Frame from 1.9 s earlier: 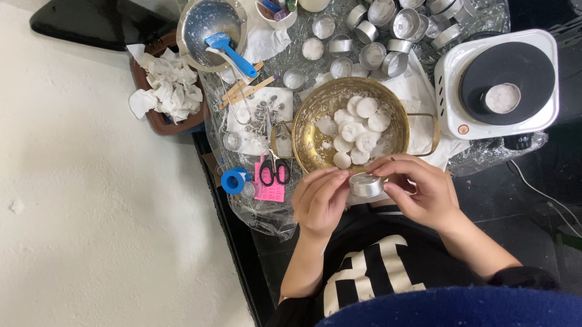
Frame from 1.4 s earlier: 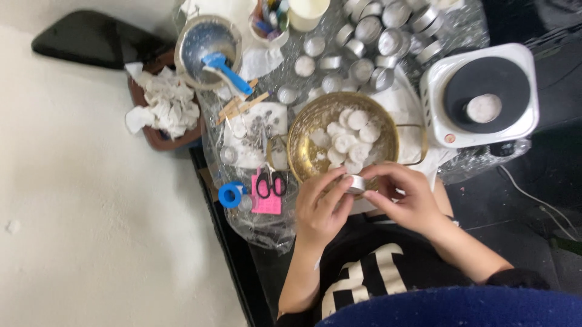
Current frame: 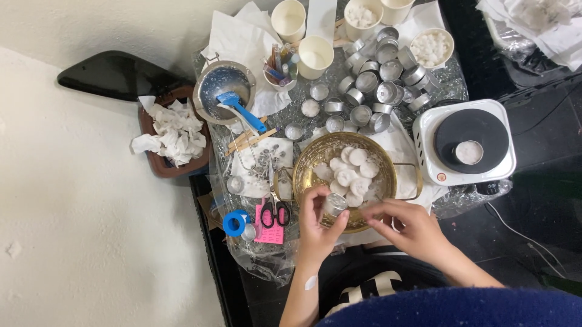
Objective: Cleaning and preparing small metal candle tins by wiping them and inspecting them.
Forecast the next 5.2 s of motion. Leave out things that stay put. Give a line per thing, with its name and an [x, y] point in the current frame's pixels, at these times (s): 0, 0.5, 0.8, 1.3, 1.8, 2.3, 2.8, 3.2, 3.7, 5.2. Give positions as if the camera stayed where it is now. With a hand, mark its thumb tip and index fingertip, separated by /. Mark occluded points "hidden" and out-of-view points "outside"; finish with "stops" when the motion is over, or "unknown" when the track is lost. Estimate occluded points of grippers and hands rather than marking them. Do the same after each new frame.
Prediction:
small metal candle tin with wax: [335, 204] [364, 192] [370, 188] [361, 135] [369, 132] [356, 197] [354, 216] [350, 224] [350, 220] [347, 229]
white paper tissue: hidden hidden hidden [374, 97] [398, 99] [369, 199] [374, 199] [354, 216] [356, 211] [351, 213]
left hand: [347, 213]/[328, 192] [374, 203]/[369, 175] [379, 197]/[372, 165] [371, 138]/[360, 114] [374, 147]/[361, 116] [363, 212]/[354, 186] [350, 223]/[352, 204] [356, 236]/[351, 214] [357, 227]/[342, 211] [341, 238]/[343, 215]
right hand: [372, 224]/[366, 215] [413, 206]/[404, 194] [457, 176]/[451, 162] [362, 84]/[371, 72] [405, 110]/[418, 104] [370, 221]/[366, 202] [373, 220]/[365, 206] [358, 232]/[345, 212] [356, 215]/[341, 203] [352, 216]/[344, 214]

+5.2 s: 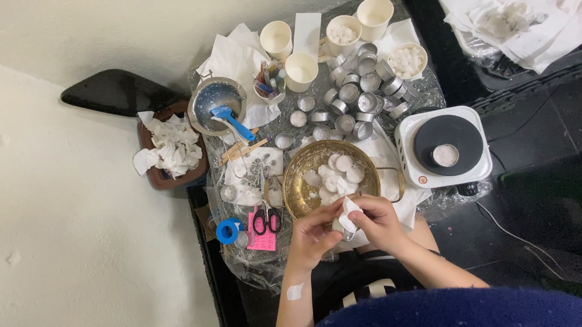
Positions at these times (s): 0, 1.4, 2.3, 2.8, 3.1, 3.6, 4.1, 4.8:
small metal candle tin with wax: [345, 228] [458, 139] [462, 129] stops
small metal candle tin with wax: [298, 118] [298, 118] [301, 120] [310, 186] [307, 190] [297, 190] [329, 201] [331, 202]
white paper tissue: [348, 213] [570, 212] [388, 214] [345, 206] [324, 214] [320, 222] [334, 222] [329, 222]
left hand: [339, 235]/[340, 214] [468, 149]/[464, 114] [309, 128]/[299, 109] [316, 199]/[307, 170] [299, 201]/[309, 177] [287, 200]/[298, 178] [336, 213]/[329, 185] [345, 209]/[328, 187]
right hand: [350, 215]/[342, 214] outside/[561, 222] [400, 226]/[388, 226] [359, 212]/[352, 189] [331, 227]/[334, 220] [342, 225]/[332, 215] [353, 211]/[353, 204] [355, 208]/[350, 201]

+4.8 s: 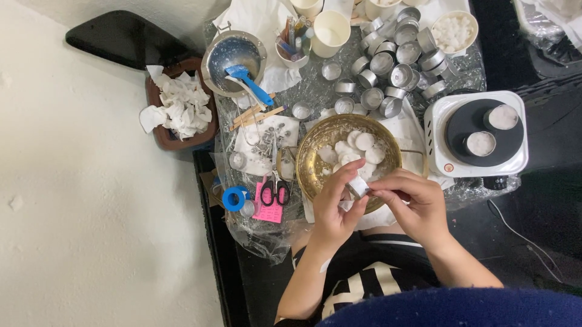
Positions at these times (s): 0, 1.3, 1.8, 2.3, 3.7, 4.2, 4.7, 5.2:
small metal candle tin with wax: [358, 186] [348, 180] [350, 179] [355, 184] [364, 194] [362, 195] [356, 188] [354, 191]
white paper tissue: [349, 205] [363, 224] [364, 225] [365, 224] [349, 217] stops
left hand: [367, 193]/[354, 169] [341, 191]/[346, 164] [341, 188]/[348, 163] [354, 199]/[348, 166] [367, 213]/[359, 180] [365, 211]/[364, 183] [357, 205]/[350, 179] [360, 209]/[346, 178]
right hand: [377, 194]/[373, 186] [374, 178]/[375, 176] [372, 182]/[368, 171] [385, 182]/[384, 171] [380, 176]/[369, 167] [370, 206]/[372, 190] [384, 182]/[389, 173] [372, 198]/[381, 194]

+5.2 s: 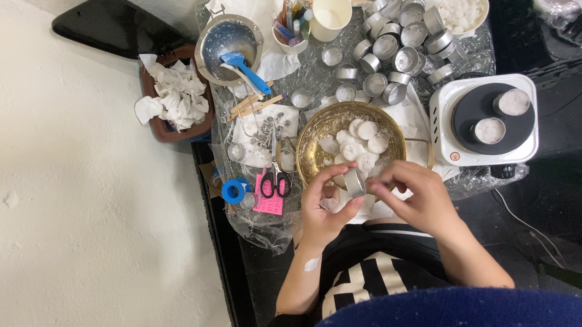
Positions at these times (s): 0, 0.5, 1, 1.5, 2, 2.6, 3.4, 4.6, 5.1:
small metal candle tin with wax: [355, 183] [358, 184] [361, 189] [360, 188] [344, 188] [345, 192] [335, 179] [353, 184] [345, 181]
white paper tissue: [347, 208] [340, 205] [342, 203] [342, 203] [361, 222] [363, 236] [364, 228] [359, 224] [361, 224]
left hand: [361, 200]/[346, 169] [365, 199]/[349, 168] [366, 197]/[353, 174] [365, 197]/[353, 176] [344, 203]/[342, 170] [330, 199]/[346, 170] [322, 189]/[335, 162] [356, 201]/[346, 171] [341, 191]/[341, 171]
right hand: [374, 189]/[382, 185] [382, 193]/[379, 187] [382, 196]/[377, 189] [379, 197]/[374, 188] [379, 172]/[375, 164] [379, 175]/[358, 156] [371, 205]/[366, 201] [375, 180]/[374, 173] [373, 176]/[382, 172]

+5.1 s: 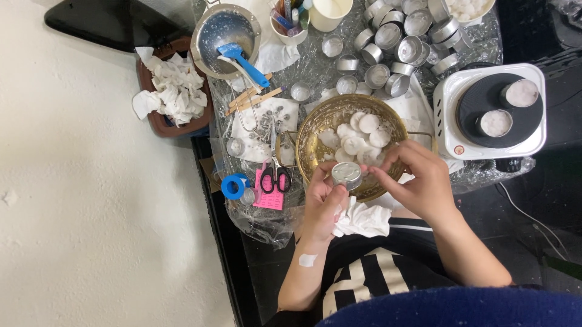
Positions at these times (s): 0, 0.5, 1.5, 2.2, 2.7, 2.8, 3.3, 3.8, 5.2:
white paper tissue: [362, 219] [362, 217] [360, 211] [350, 205] [352, 206] [352, 207] [342, 199] [340, 200] [337, 203]
left hand: [342, 186]/[342, 165] [342, 181]/[341, 162] [349, 181]/[345, 157] [359, 188]/[337, 163] [360, 192]/[338, 165] stops
right hand: [374, 170]/[384, 167] [385, 173]/[389, 163] [382, 174]/[382, 168] [364, 179]/[381, 173] [371, 180]/[371, 173] [369, 182]/[370, 173] [371, 190]/[374, 178] [368, 195]/[373, 173] [387, 182]/[379, 169]

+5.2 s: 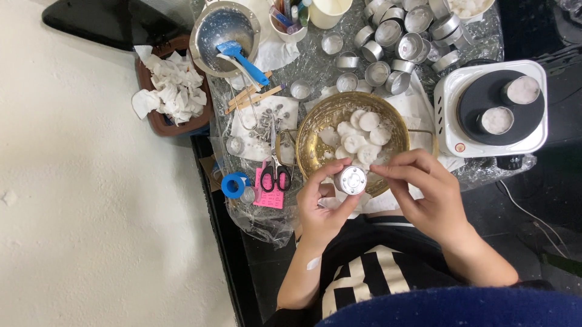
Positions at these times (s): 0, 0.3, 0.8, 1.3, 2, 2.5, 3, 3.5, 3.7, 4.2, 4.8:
small metal candle tin with wax: [351, 180] [351, 181] [363, 189] [357, 185] [342, 182] [332, 176] [330, 176] [317, 171] [313, 170] [328, 173] [345, 176]
white paper tissue: [336, 202] [335, 202] [340, 208] [347, 210] [346, 208] [342, 205] [341, 205] [348, 212] [349, 220] [355, 210] [355, 210]
left hand: [360, 191]/[342, 165] [360, 190]/[341, 168] [371, 205]/[357, 170] [364, 201]/[351, 162] [350, 198]/[336, 164] [340, 192]/[325, 159] [339, 192]/[322, 160] [324, 183]/[315, 159] [309, 184]/[313, 154] [334, 190]/[323, 161] [351, 189]/[338, 167]
right hand: [387, 180]/[378, 167] [389, 179]/[386, 172] [394, 181]/[395, 182] [396, 172]/[386, 163] [373, 160]/[373, 151] [365, 161]/[376, 163] [358, 167]/[364, 156] [353, 213]/[351, 202] [352, 223]/[344, 202] [376, 188]/[376, 169] [368, 191]/[377, 182]

